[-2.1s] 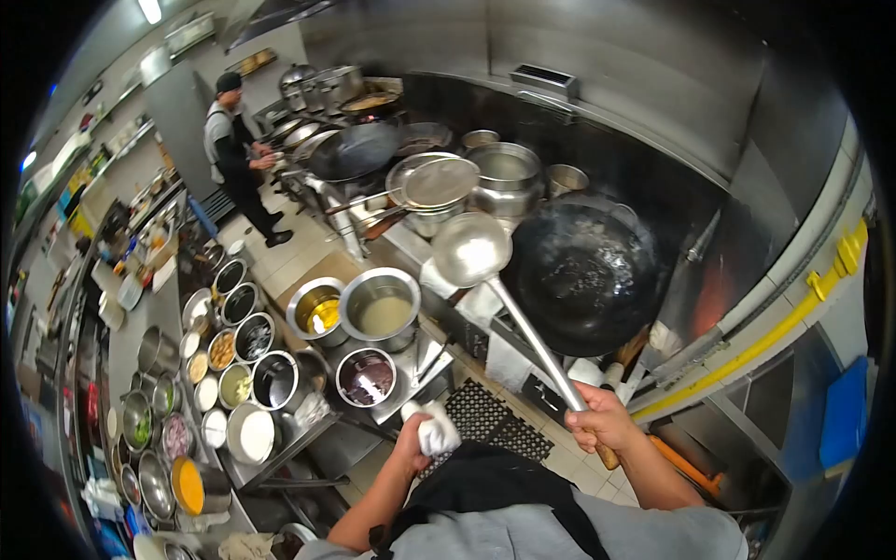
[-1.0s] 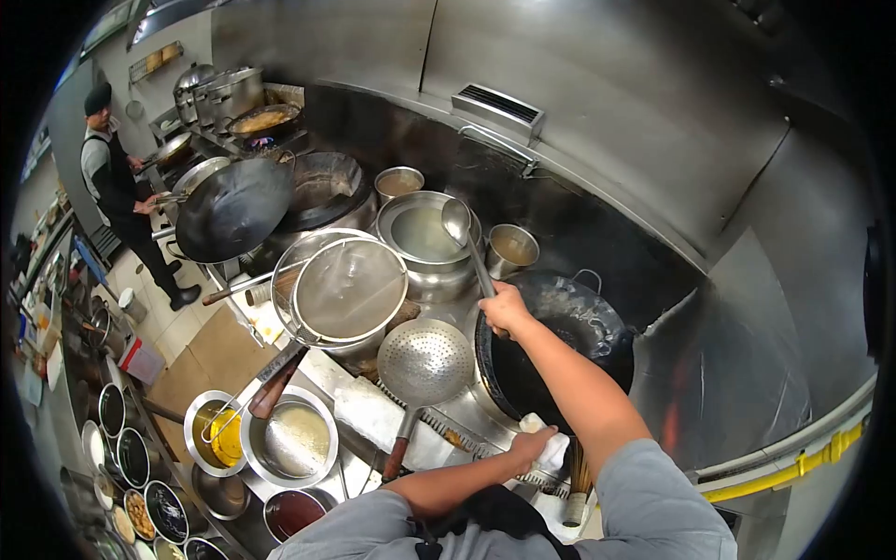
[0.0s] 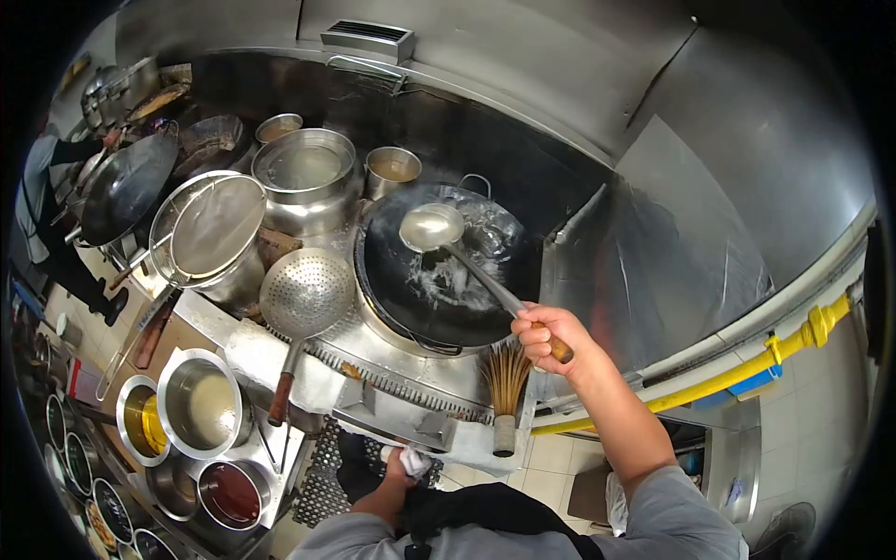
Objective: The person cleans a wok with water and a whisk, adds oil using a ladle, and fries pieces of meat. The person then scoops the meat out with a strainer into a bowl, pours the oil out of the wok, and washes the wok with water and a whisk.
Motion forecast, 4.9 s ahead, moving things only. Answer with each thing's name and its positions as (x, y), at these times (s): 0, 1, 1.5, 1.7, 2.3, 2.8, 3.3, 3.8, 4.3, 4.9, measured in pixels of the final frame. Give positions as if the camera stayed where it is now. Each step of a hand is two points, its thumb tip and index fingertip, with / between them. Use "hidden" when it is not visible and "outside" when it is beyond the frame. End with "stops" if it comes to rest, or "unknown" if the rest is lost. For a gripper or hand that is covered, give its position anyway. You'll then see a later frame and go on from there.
steel ladle with wooden grip: (468, 262) (330, 182) (378, 195) (432, 251) (451, 319) (433, 312) (424, 312) (395, 275) (318, 299) (296, 294)
white cloth: (412, 461) (231, 412) (268, 376) (315, 383) (436, 379) (388, 361) (366, 345) (352, 341) (248, 407) (263, 378)
bamboo wok whisk: (505, 393) (505, 393) (505, 393) (505, 393) (507, 386) (502, 284) (471, 250) (502, 264) (482, 311) (468, 284)
left hand: (401, 444)/(416, 443) (224, 415)/(254, 395) (258, 366)/(280, 357) (309, 358)/(341, 361) (435, 349)/(471, 367) (385, 332)/(418, 348) (367, 319)/(400, 335) (372, 348)/(352, 345) (262, 410)/(261, 394) (271, 376)/(267, 369)
right hand: (525, 312)/(513, 306) (318, 200)/(322, 200) (432, 234)/(408, 235) (507, 316)/(483, 312) (500, 417)/(518, 409) (529, 331)/(533, 302) (498, 268)/(497, 266) (528, 280)/(530, 279) (519, 307)/(521, 298) (491, 277)/(499, 276)

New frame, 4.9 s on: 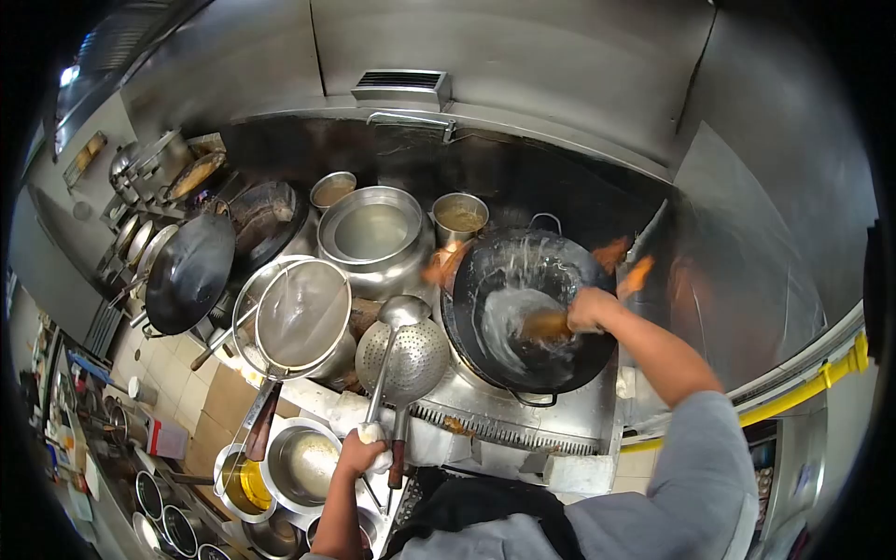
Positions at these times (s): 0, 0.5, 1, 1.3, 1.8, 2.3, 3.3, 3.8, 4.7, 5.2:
white cloth: (375, 447) (400, 462) (443, 479) (442, 482) (440, 469) (536, 409) (458, 411) (466, 403) (510, 442) (463, 424)
black wok with loop handles: (533, 311) (533, 311) (533, 311) (533, 311) (533, 311) (535, 308) (510, 326) (526, 325) (581, 339) (528, 332)
bamboo wok whisk: (553, 325) (565, 295) (557, 305) (537, 350) (547, 350) (538, 354) (649, 316) (628, 329) (611, 368) (666, 255)
left hand: (383, 444)/(377, 437) (421, 471)/(408, 438) (449, 478)/(455, 458) (453, 472)/(448, 462) (448, 463)/(446, 446) (536, 388)/(548, 395) (464, 403)/(459, 408) (474, 407)/(458, 397) (514, 451)/(498, 422) (468, 411)/(465, 413)
right hand: (578, 327)/(584, 323) (580, 297)/(587, 290) (578, 310)/(572, 295) (575, 355)/(566, 334) (582, 360)/(567, 343) (569, 370)/(565, 351) (658, 338)/(660, 327) (638, 344)/(639, 346) (585, 390)/(589, 384) (664, 309)/(678, 287)

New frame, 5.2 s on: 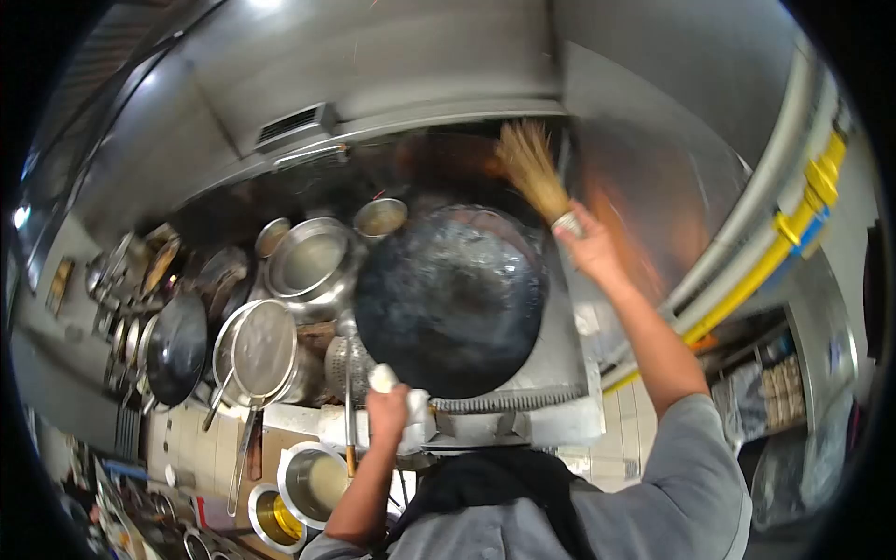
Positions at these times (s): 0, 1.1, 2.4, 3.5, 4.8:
white cloth: (402, 399) (451, 374) (457, 375) (402, 429) (397, 431)
black wok with loop handles: (449, 301) (459, 284) stops
bamboo wok whisk: (538, 179) (495, 222) (530, 184) (551, 187) (563, 360)
left hand: (401, 386)/(401, 390) (450, 356)/(457, 360) (452, 355)/(461, 360) (411, 429)/(368, 407) (343, 462)/(349, 464)
right hand: (558, 231)/(572, 204) (499, 248)/(509, 243) (526, 213)/(538, 205) (528, 226)/(547, 215) (531, 407)/(536, 376)

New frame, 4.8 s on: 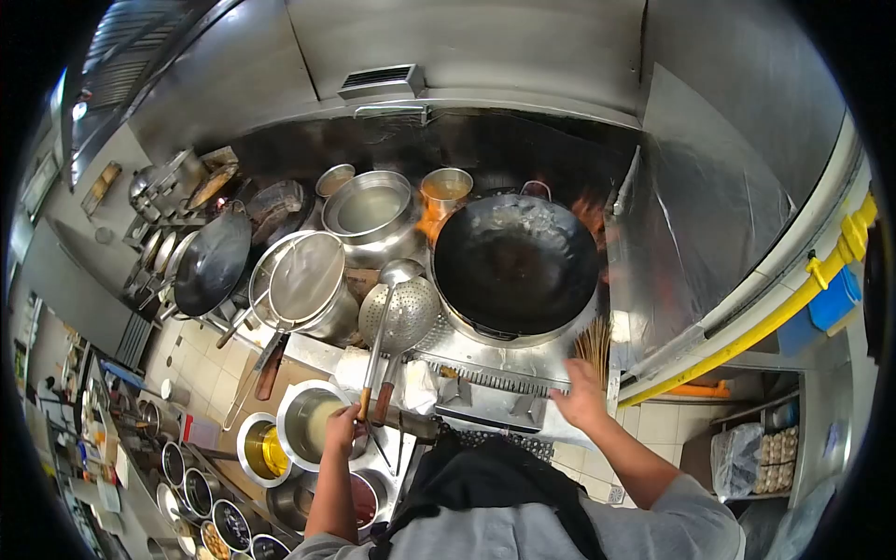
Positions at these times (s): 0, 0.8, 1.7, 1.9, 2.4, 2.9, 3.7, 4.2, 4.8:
steel ladle with wooden grip: (384, 319) (426, 255) (362, 271) (353, 281) (346, 306) (355, 305) (489, 296) (552, 287) (407, 262)
stacked mesh strainers: (304, 279) (304, 279) (235, 237) (231, 240) (242, 248) (243, 253) (306, 276) (301, 278) (257, 254)
left hand: (355, 404)/(360, 408) (239, 349)/(253, 361) (242, 323)/(248, 318) (240, 333)/(244, 326) (252, 339)/(255, 332) (256, 339)/(258, 333) (277, 351)/(305, 353) (269, 358)/(303, 357) (282, 348)/(274, 342)
right hand: (556, 390)/(568, 361) (436, 361)/(435, 350) (374, 328)/(380, 326) (358, 315)/(361, 307) (330, 317)/(339, 317) (349, 318)/(348, 324) (516, 334)/(499, 332) (565, 346)/(570, 324) (428, 323)/(419, 309)

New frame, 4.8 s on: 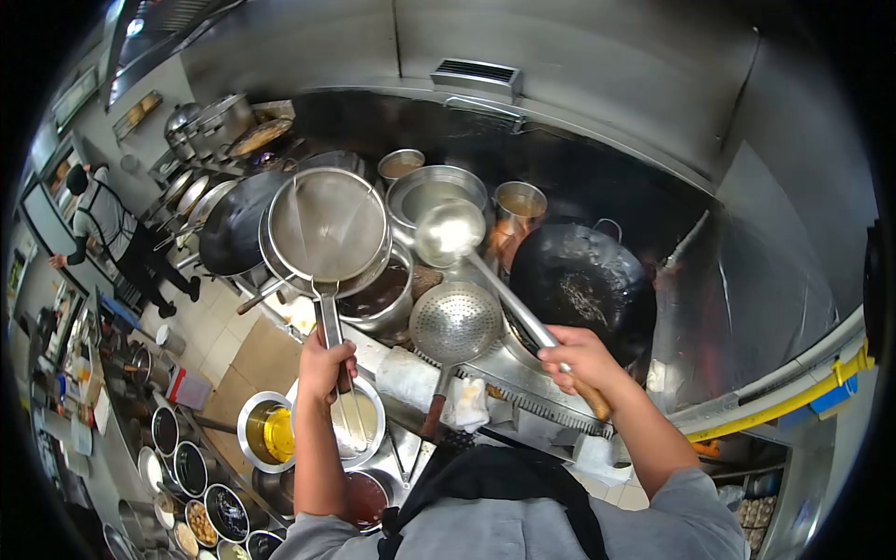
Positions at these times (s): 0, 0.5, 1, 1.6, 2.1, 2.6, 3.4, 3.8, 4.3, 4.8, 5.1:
steel ladle with wooden grip: (490, 276) (391, 301) (406, 303) (455, 314) (560, 332) (624, 327) (412, 286) (386, 305) (408, 306) (466, 305) (531, 315)
stacked mesh strainers: (328, 228) (302, 221) (309, 228) (318, 239) (364, 262) (365, 264) (299, 203) (302, 221) (310, 237) (327, 239) (364, 255)
left hand: (352, 348)/(341, 338) (327, 350)/(316, 340) (334, 348)/(328, 337) (341, 351)/(333, 334) (362, 357)/(371, 352) (335, 352)/(367, 358) (343, 337)/(329, 332) (330, 347)/(327, 340) (333, 346)/(335, 341) (346, 339)/(349, 338) (371, 352)/(378, 352)
right hand: (545, 358)/(530, 340) (417, 326)/(421, 334) (445, 324)/(458, 327) (516, 355)/(507, 354) (619, 389)/(596, 379) (635, 392)/(636, 377) (453, 338)/(450, 322) (405, 322)/(413, 326) (444, 329)/(439, 334) (522, 343)/(507, 343) (587, 366)/(579, 365)

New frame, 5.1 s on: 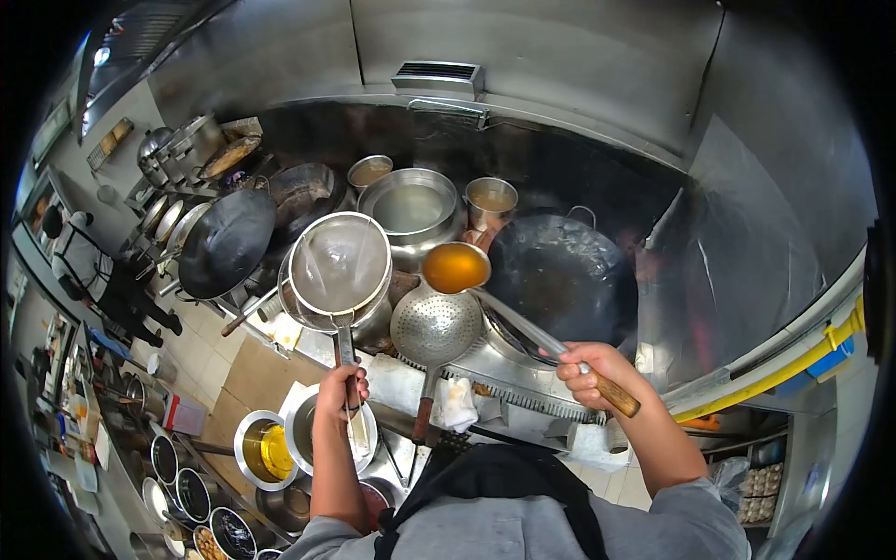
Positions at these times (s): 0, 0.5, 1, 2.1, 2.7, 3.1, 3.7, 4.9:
steel ladle with wooden grip: (504, 311) (597, 308) (467, 268) (373, 304) (472, 305) (583, 314) (601, 288) (416, 408)
stacked mesh strainers: (337, 266) (340, 274) (305, 228) (279, 236) (325, 259) (338, 275) stops
left hand: (352, 362)/(359, 361) (331, 361)/(354, 364) (328, 334)/(330, 335) (312, 345)/(307, 347) (343, 359)/(339, 361) (330, 383)/(366, 396) (374, 400)/(367, 405) outside
right hand: (566, 357)/(558, 356) (609, 367)/(613, 345) (517, 344)/(506, 323) (421, 324)/(425, 328) (550, 347)/(532, 344) (612, 362)/(608, 352) (600, 407)/(602, 403) (428, 504)/(438, 503)

